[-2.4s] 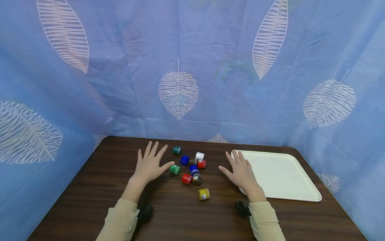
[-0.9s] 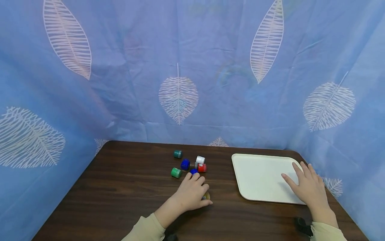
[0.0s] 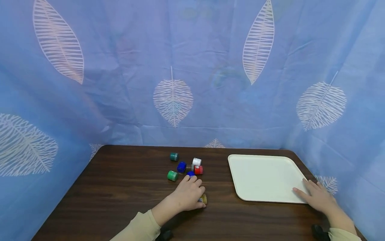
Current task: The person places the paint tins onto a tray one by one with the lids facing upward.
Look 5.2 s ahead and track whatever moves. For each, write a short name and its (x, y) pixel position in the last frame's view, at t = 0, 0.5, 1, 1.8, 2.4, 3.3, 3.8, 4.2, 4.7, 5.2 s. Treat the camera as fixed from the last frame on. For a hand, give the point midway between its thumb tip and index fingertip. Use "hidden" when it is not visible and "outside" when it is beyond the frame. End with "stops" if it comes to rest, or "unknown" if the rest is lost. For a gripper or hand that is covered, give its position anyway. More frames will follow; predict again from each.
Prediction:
yellow paint tin: (203, 199) (206, 199) (210, 192) (222, 174) (237, 162) (256, 152) (262, 156) (262, 158) (263, 161) (266, 160)
white tray: (269, 178) (266, 178) (259, 176) (250, 175) (248, 176) stops
left hand: (208, 201) (210, 201) (214, 194) (226, 175) (242, 163) (263, 153) (268, 157) (268, 159) stops
right hand: (305, 183) (301, 185) (293, 185) (282, 187) (278, 186) stops

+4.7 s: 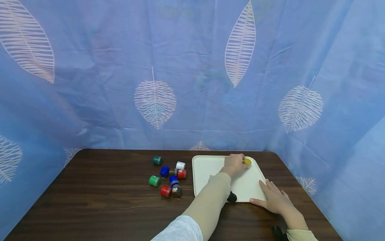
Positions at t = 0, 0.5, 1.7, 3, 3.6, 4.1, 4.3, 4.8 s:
left hand: (252, 163) (253, 163) (235, 160) (178, 190) (174, 194) (173, 193) (173, 192) (178, 188)

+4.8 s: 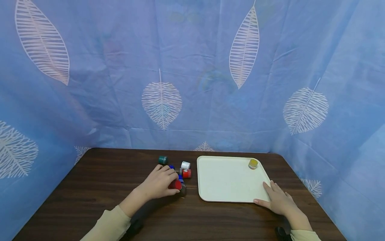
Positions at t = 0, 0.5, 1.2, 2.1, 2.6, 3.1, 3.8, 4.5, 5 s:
red paint tin: (176, 185) (190, 179) (213, 164) (233, 156) (235, 159) (233, 161) (238, 162) stops
left hand: (183, 186) (197, 180) (218, 166) (240, 157) (241, 159) (239, 161) (244, 160) (239, 160) (225, 166)

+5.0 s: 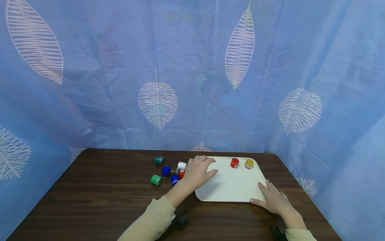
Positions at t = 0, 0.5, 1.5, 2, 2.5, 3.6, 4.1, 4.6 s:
light green paint tin: (156, 180) (156, 180) (158, 181) (158, 181) (161, 181) (193, 168) (208, 158) (217, 157)
left hand: (221, 166) (202, 173) (164, 182) (163, 182) (167, 183) (199, 169) (215, 161) (224, 158)

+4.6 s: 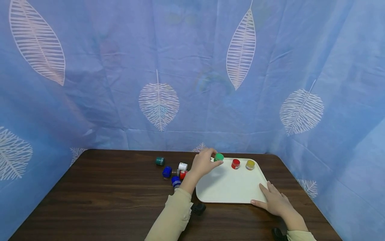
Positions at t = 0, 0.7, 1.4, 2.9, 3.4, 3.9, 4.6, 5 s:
left hand: (225, 159) (225, 160) (223, 162) (224, 156) (219, 160) (208, 168) (190, 181) (183, 188)

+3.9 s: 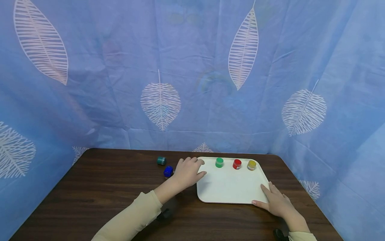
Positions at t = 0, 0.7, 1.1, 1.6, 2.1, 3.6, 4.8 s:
dark brown paint tin: (179, 190) (179, 190) (179, 190) (179, 190) (185, 191) (204, 174) (205, 162)
left hand: (210, 168) (191, 181) (184, 188) (187, 189) (192, 192) (208, 174) (210, 164)

